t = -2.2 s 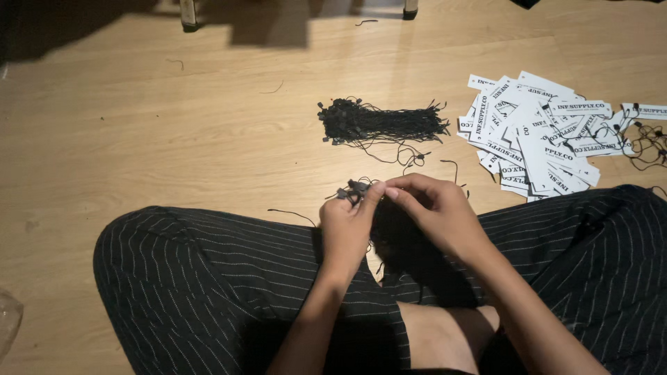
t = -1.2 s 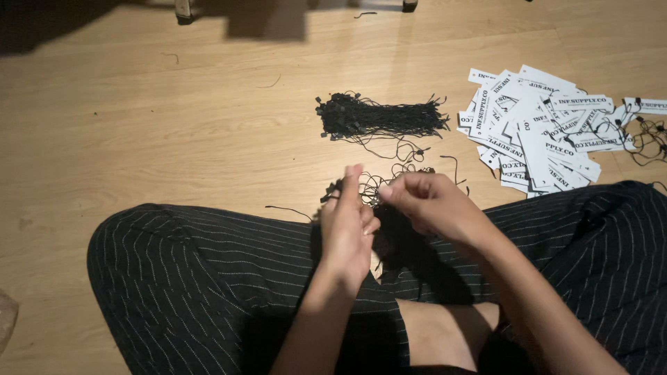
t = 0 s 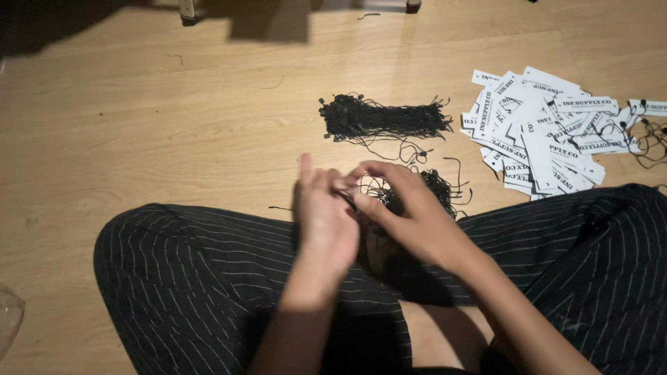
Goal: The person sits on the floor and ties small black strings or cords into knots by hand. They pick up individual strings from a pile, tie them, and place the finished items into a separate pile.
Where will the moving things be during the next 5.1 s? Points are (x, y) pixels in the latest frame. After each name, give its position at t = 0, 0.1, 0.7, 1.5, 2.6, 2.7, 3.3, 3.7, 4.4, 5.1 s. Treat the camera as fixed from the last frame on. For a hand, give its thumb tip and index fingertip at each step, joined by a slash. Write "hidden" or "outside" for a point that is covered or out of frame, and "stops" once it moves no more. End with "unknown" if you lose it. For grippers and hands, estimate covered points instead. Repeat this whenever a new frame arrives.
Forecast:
small bunch of black tag strings: (345, 195) (353, 199) (339, 179) (295, 164) (359, 175) (367, 179) (339, 166) (369, 185) (332, 179) (373, 175)
left hand: (318, 174)/(301, 156) (326, 175)/(311, 157) (275, 156)/(260, 134) (297, 164)/(286, 141) (360, 178)/(349, 137) (366, 201)/(366, 144) (342, 170)/(341, 135) (352, 164)/(361, 136) (328, 174)/(325, 151) (371, 168)/(376, 134)
right hand: (353, 198)/(362, 169) (341, 189)/(349, 168) (392, 199)/(382, 214) (365, 215)/(359, 206) (395, 211)/(385, 203) (401, 205)/(373, 198) (380, 188)/(386, 177) (377, 199)/(374, 183) (442, 138)/(450, 117) (382, 191)/(378, 176)

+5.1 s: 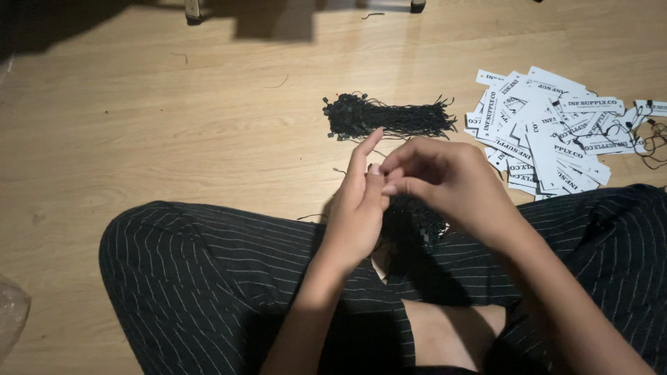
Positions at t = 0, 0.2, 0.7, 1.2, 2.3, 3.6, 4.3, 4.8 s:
small bunch of black tag strings: (377, 173) (372, 172) (345, 178) (295, 201) (369, 176) (339, 176) (351, 195) (343, 188)
left hand: (375, 166)/(381, 132) (349, 158)/(357, 133) (349, 165)/(326, 145) (281, 179)/(267, 156) (372, 179)/(367, 155) (334, 170)/(332, 154) (351, 186)/(350, 180) (325, 174)/(312, 162)
right hand: (386, 189)/(382, 174) (383, 162)/(373, 150) (368, 190)/(374, 212) (370, 218)/(357, 207) (390, 181)/(382, 198) (393, 172)/(381, 186) (368, 196)/(365, 207) (352, 206)/(363, 172)

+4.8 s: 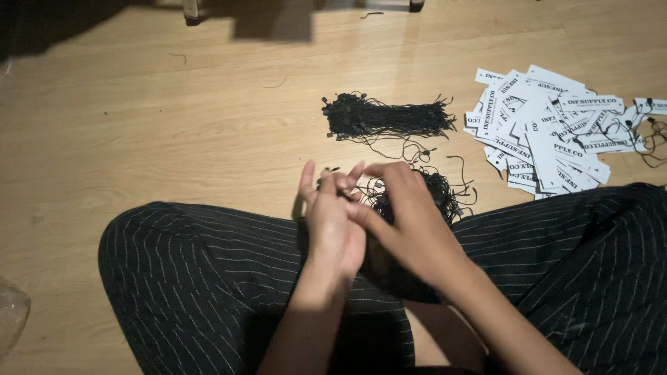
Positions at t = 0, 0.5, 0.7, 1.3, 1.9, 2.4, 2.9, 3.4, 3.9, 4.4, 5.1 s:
small bunch of black tag strings: (342, 190) (347, 181) (352, 166) (382, 112) hidden hidden hidden hidden hidden hidden hidden
left hand: (323, 175)/(311, 163) (298, 161)/(296, 145) (296, 139)/(304, 128) (337, 107)/(333, 101) (375, 176)/(363, 166) (386, 213)/(382, 211) (384, 213)/(383, 195) (381, 218)/(382, 212) (397, 196)/(393, 191) (384, 187)/(385, 171) (409, 181)/(410, 170)
right hand: (350, 207)/(361, 173) (375, 189)/(366, 213) (406, 179)/(405, 198) (422, 111)/(423, 111) (408, 161)/(409, 159) (401, 221)/(396, 217) (407, 223)/(404, 216) (420, 209)/(411, 200) (436, 194)/(421, 191) (428, 192)/(414, 190) (420, 166)/(417, 155)

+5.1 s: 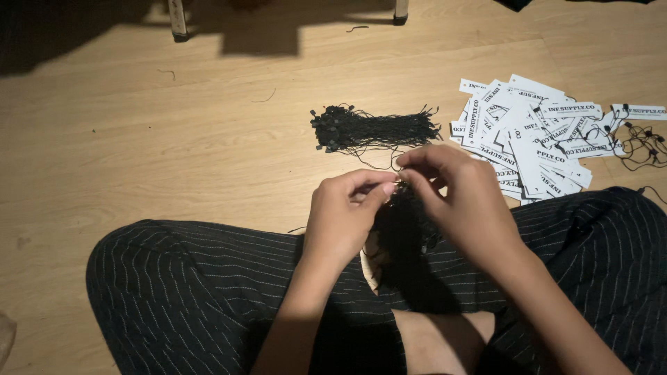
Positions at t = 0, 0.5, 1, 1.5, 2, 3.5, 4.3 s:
few black tag strings: (396, 181) (393, 175) (400, 167) (398, 168) (396, 172) (378, 163) (395, 187)
left hand: (397, 188)/(398, 177) (385, 178)/(390, 169) (400, 169)/(402, 162) (395, 167)/(400, 165) (394, 174)/(395, 172) (327, 139)/(325, 133) (345, 199)/(343, 224)
right hand: (406, 174)/(403, 163) (401, 175)/(398, 169) (412, 169)/(399, 155) (404, 173)/(398, 153) (406, 174)/(397, 156) (436, 172)/(448, 200) (461, 157)/(452, 171)

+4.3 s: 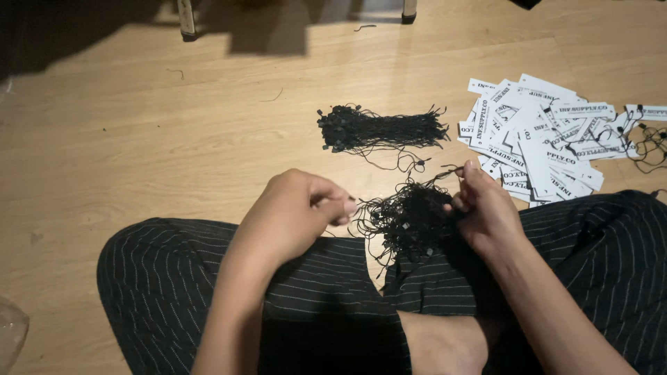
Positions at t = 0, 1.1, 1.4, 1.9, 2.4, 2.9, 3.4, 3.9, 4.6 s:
few black tag strings: (401, 190) (365, 169) (378, 126) (380, 119) hidden hidden hidden hidden hidden
single black tag string: (410, 161) (410, 161) (410, 161) (410, 161) (410, 161) (410, 161) (433, 160) (440, 172) (396, 169)
left hand: (352, 202)/(349, 227) (364, 164)/(370, 166) (320, 116)/(321, 112) (332, 124)/(327, 125) (315, 138)/(303, 132) (366, 198)/(366, 170) (371, 192)/(377, 167) (385, 190)/(380, 161) (404, 192)/(403, 188)
right hand: (469, 160)/(459, 173) (384, 201)/(400, 118) (440, 135)/(426, 151) (426, 112)/(432, 114) (403, 189)/(398, 176) (403, 203)/(403, 183) (421, 189)/(422, 172) (447, 174)/(445, 166) (392, 169)/(393, 164)

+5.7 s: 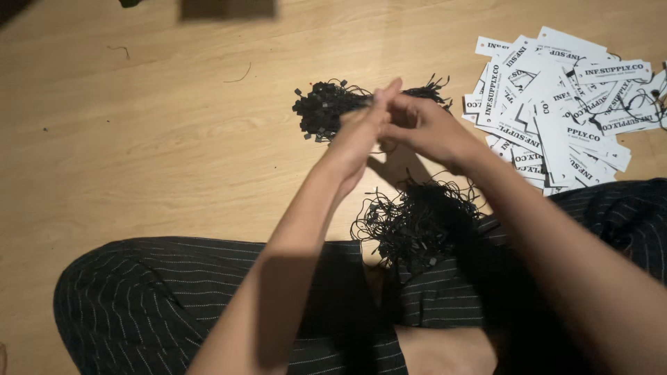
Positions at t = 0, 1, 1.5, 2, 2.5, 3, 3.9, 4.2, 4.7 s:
tangled heap of black strings: (415, 222) (415, 222) (410, 230) (406, 232) (409, 237) (399, 224) (388, 221) (386, 216) (384, 223)
left hand: (385, 86)/(400, 81) (390, 219)/(373, 206) (385, 214)/(395, 199) (388, 203)/(381, 195) (390, 208)/(394, 223) (362, 188)/(377, 192) (253, 176)/(272, 194) (330, 185)/(348, 217) (356, 211)/(354, 209)
right hand: (366, 137)/(363, 114) (390, 218)/(392, 195) (395, 228)/(396, 192) (419, 196)/(413, 192) (433, 191)/(426, 187) (441, 187)/(435, 186) (434, 186)/(432, 185) (383, 241)/(389, 237) (395, 225)/(395, 201)

